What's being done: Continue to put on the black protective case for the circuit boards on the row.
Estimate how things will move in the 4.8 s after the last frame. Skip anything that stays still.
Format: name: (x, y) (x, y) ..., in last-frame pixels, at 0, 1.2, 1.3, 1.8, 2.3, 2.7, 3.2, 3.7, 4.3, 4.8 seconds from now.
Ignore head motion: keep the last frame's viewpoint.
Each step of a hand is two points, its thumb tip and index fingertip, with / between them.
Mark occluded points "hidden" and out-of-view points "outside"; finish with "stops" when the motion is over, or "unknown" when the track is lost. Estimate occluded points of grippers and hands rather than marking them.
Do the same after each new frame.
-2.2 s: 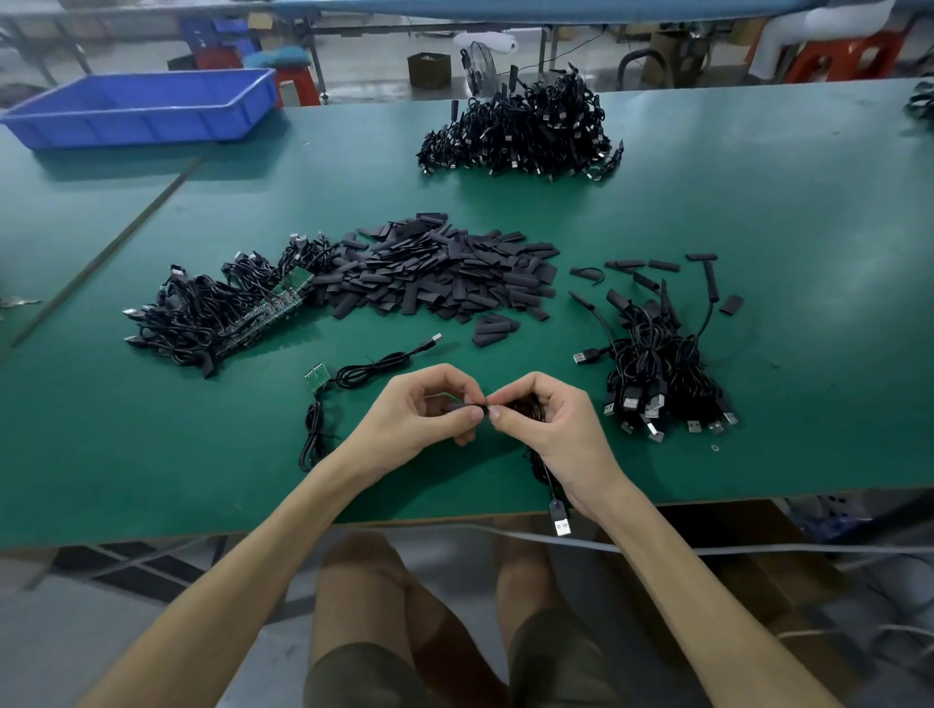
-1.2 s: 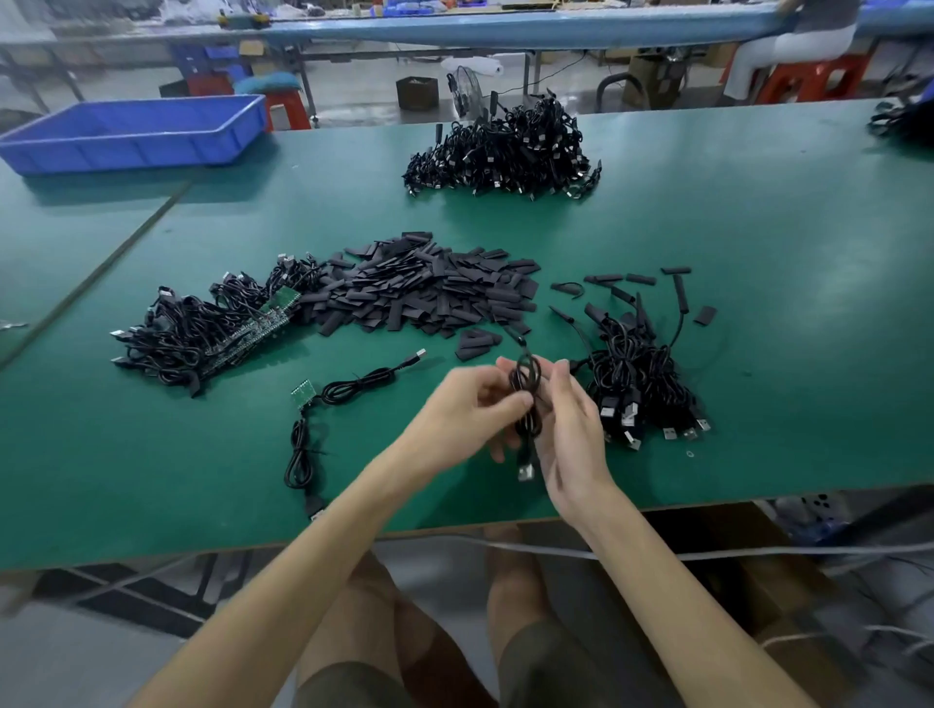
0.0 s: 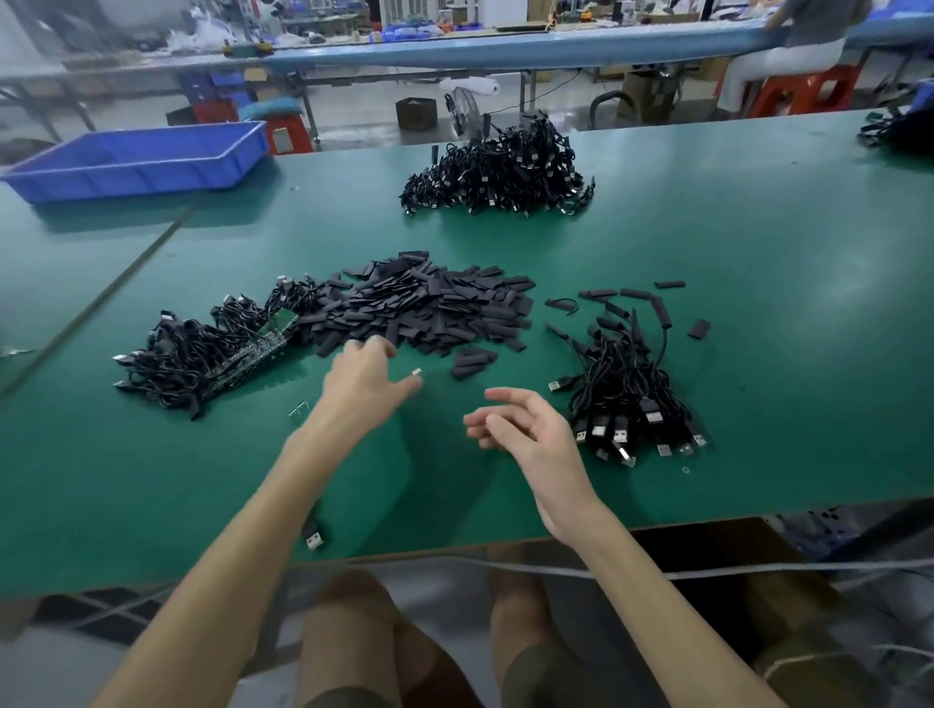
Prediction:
coiled black USB cable: hidden (493, 419) (494, 420) (505, 428) (500, 448) (502, 449) (502, 451) (502, 455) (503, 452) (503, 444)
coiled black USB cable: (311, 523) (375, 501) (377, 498) (377, 518) (381, 518) (382, 520) (355, 583) (373, 487) (333, 437) (333, 437)
left hand: (420, 380)/(391, 359) (411, 389)/(418, 389) (408, 398)/(416, 402) (442, 421)/(442, 415) (457, 433)/(462, 420) (458, 440)/(455, 434) (459, 440)/(455, 439) (371, 404)/(368, 402) (466, 367)/(461, 350) (478, 368)/(476, 358)
right hand: (493, 420)/(488, 400) (502, 421)/(493, 409) (503, 422)/(493, 407) (476, 421)/(485, 406) (462, 441)/(469, 437) (464, 443)/(481, 446) (468, 442)/(485, 446) (466, 432)/(474, 431) (462, 446)/(473, 439) (468, 435)/(478, 430)

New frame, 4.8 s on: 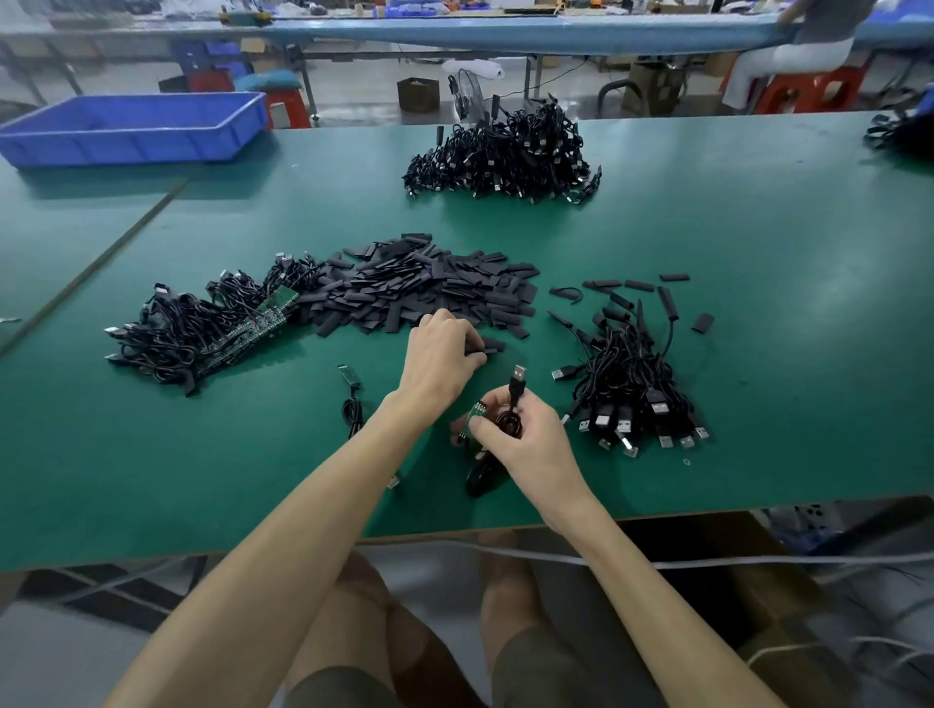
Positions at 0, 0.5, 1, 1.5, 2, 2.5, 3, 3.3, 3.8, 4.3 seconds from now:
coiled black USB cable: (504, 431) (521, 426) (516, 431) (510, 433) (521, 428) (524, 434) (519, 437) (513, 437) (503, 435) (507, 431)
flat black protective sleeve: hidden (501, 374) (473, 398) (443, 382) (454, 398) (452, 402) (459, 415) (455, 415) stops
left hand: (480, 353)/(478, 343) (491, 376)/(492, 374) (478, 412)/(473, 388) (450, 395)/(448, 377) (457, 410)/(461, 391) (448, 409)/(460, 388) (456, 418)/(466, 399) (454, 414)/(461, 410) (440, 394)/(445, 422) (452, 405)/(458, 411)
right hand: (470, 420)/(479, 415) (510, 392)/(511, 388) (495, 398)/(493, 388) (469, 417)/(481, 394) (483, 412)/(494, 397) (488, 409)/(483, 400) (477, 413)/(484, 407) (476, 399)/(474, 407) (468, 426)/(473, 409) (472, 417)/(474, 411)

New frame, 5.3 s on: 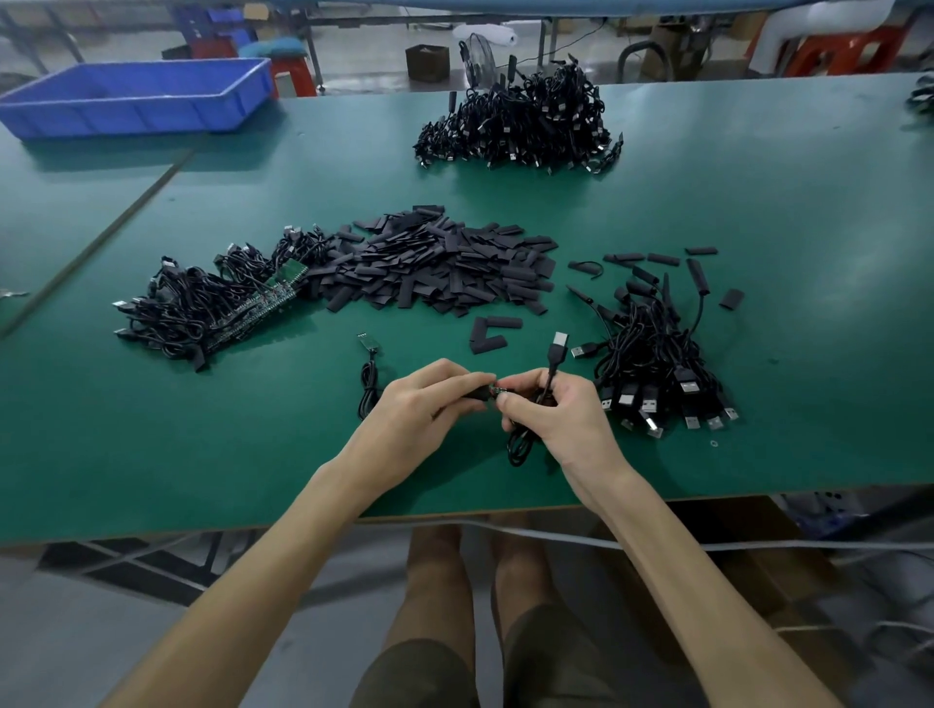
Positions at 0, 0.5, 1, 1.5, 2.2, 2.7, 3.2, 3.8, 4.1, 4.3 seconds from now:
left hand: (474, 400)/(488, 372) (474, 401)/(491, 374) (457, 388)/(475, 366) (467, 397)/(487, 369) (469, 373)/(465, 417) (473, 374)/(466, 421) (478, 398)/(491, 359) (477, 403)/(486, 373) (476, 403)/(485, 373) (468, 403)/(486, 372)

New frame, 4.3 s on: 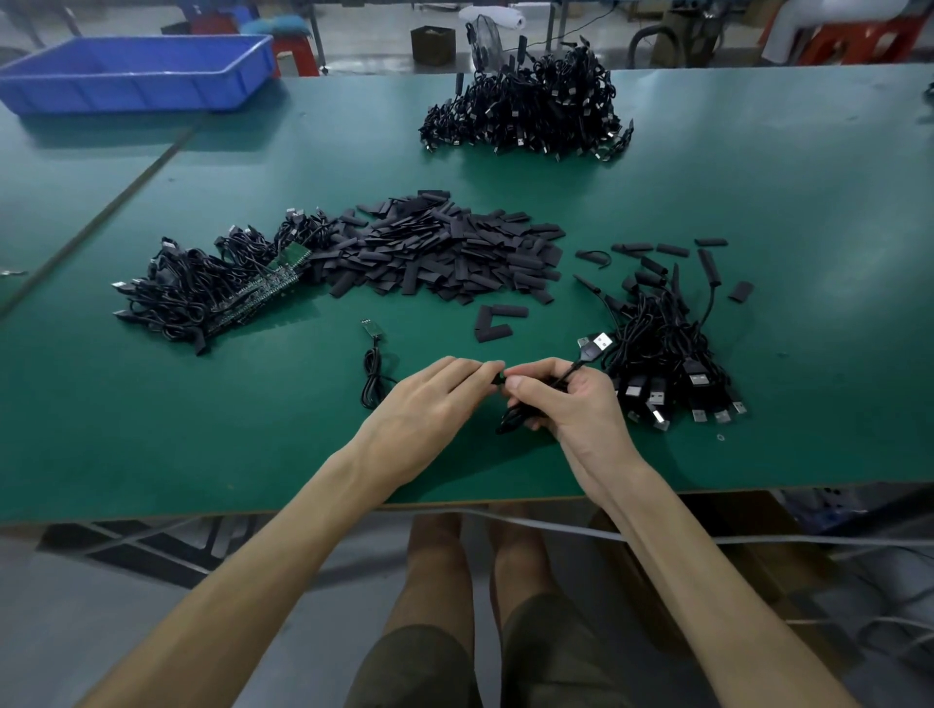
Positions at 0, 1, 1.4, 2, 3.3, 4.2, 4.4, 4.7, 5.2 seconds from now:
coiled black USB cable: (540, 397) (537, 397) (537, 394) (538, 394) (523, 388) (505, 327) (568, 255) (673, 309) (667, 323)
flat black protective sleeve: (496, 380) (490, 380) (483, 372) (481, 374) (473, 359) (544, 227) (562, 192) (674, 247) hidden
left hand: (471, 390)/(490, 359) (478, 385)/(496, 356) (464, 374)/(476, 360) (461, 377)/(472, 364) (459, 335)/(468, 348) (500, 284)/(513, 307) (573, 224)/(572, 255) (696, 274)/(655, 303) (679, 309)/(643, 312)
right hand: (506, 383)/(504, 380) (502, 384)/(501, 383) (506, 383)/(509, 376) (507, 382)/(507, 374) (489, 375)/(490, 361) (527, 350)/(523, 348) (512, 365)/(513, 353) (518, 384)/(514, 382) (521, 369)/(514, 356)

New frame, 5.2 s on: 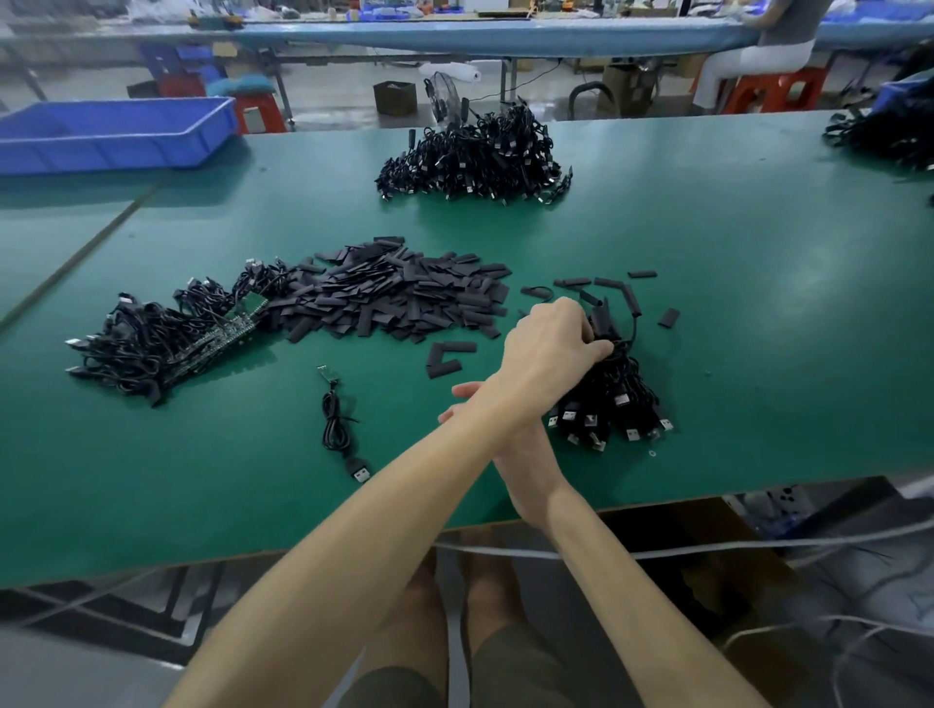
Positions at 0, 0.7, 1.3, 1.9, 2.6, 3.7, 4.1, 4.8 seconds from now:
coiled black USB cable: (337, 425) (337, 425) (325, 424) (399, 459) (474, 458) (475, 465) (475, 462) (481, 483)
flat black protective sleeve: (445, 368) (445, 368) (445, 368) (445, 368) (445, 368) (430, 390) (438, 393) (427, 384)
bunch of sleeved black USB cables: (613, 387) (645, 379) (621, 374) stops
left hand: (607, 340)/(578, 344) (621, 329)/(600, 357) (342, 364)/(298, 372) (445, 374)/(432, 377) (449, 351)/(425, 354) (453, 405)/(456, 402) (436, 406)/(446, 395) (417, 388)/(430, 375)
right hand: (467, 404)/(463, 392) (471, 409)/(461, 401) (468, 410)/(455, 402) (459, 397)/(455, 389) (482, 392)/(476, 392) (465, 400)/(474, 398) (477, 389)/(467, 401) (461, 408)/(471, 427)

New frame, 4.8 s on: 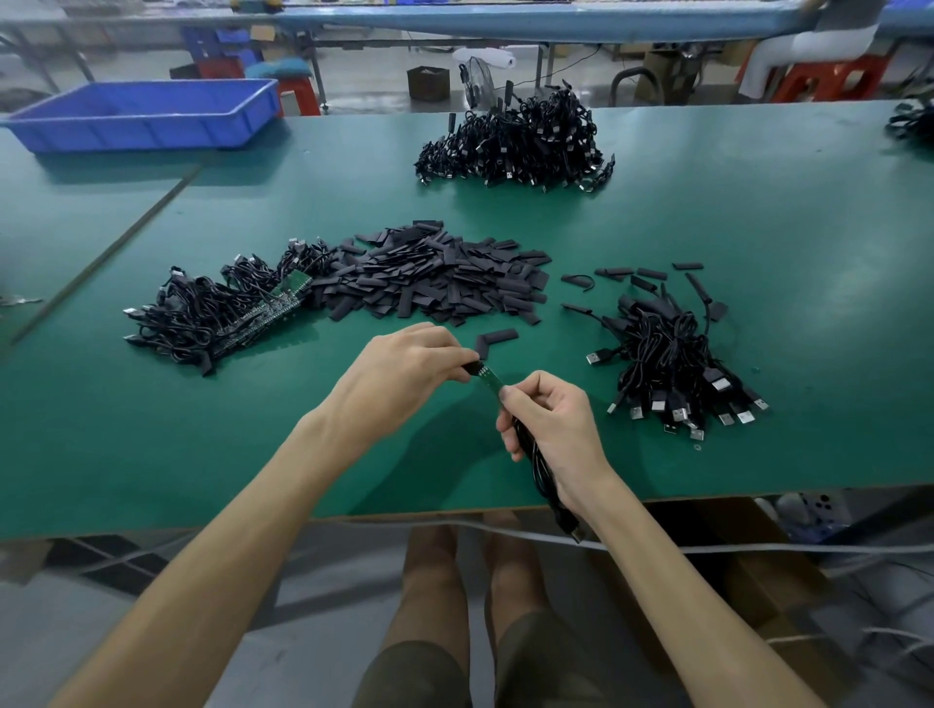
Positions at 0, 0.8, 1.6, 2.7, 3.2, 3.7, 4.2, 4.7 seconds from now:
flat black protective sleeve: (471, 365) (455, 385) (456, 390) (472, 403) (459, 401) (464, 406) (466, 408) (475, 384)
left hand: (461, 369)/(474, 356) (418, 391)/(455, 373) (408, 381)/(451, 374) (435, 399)/(470, 389) (448, 409)/(465, 398) (460, 416)/(474, 405) (448, 409)/(470, 400) (458, 368)/(475, 388)
right hand: (502, 391)/(512, 409) (492, 402)/(500, 417) (491, 402)/(499, 414) (481, 398)/(483, 421) (479, 396)/(491, 406) (474, 400)/(488, 406) (487, 393)/(497, 403) (495, 382)/(499, 396)

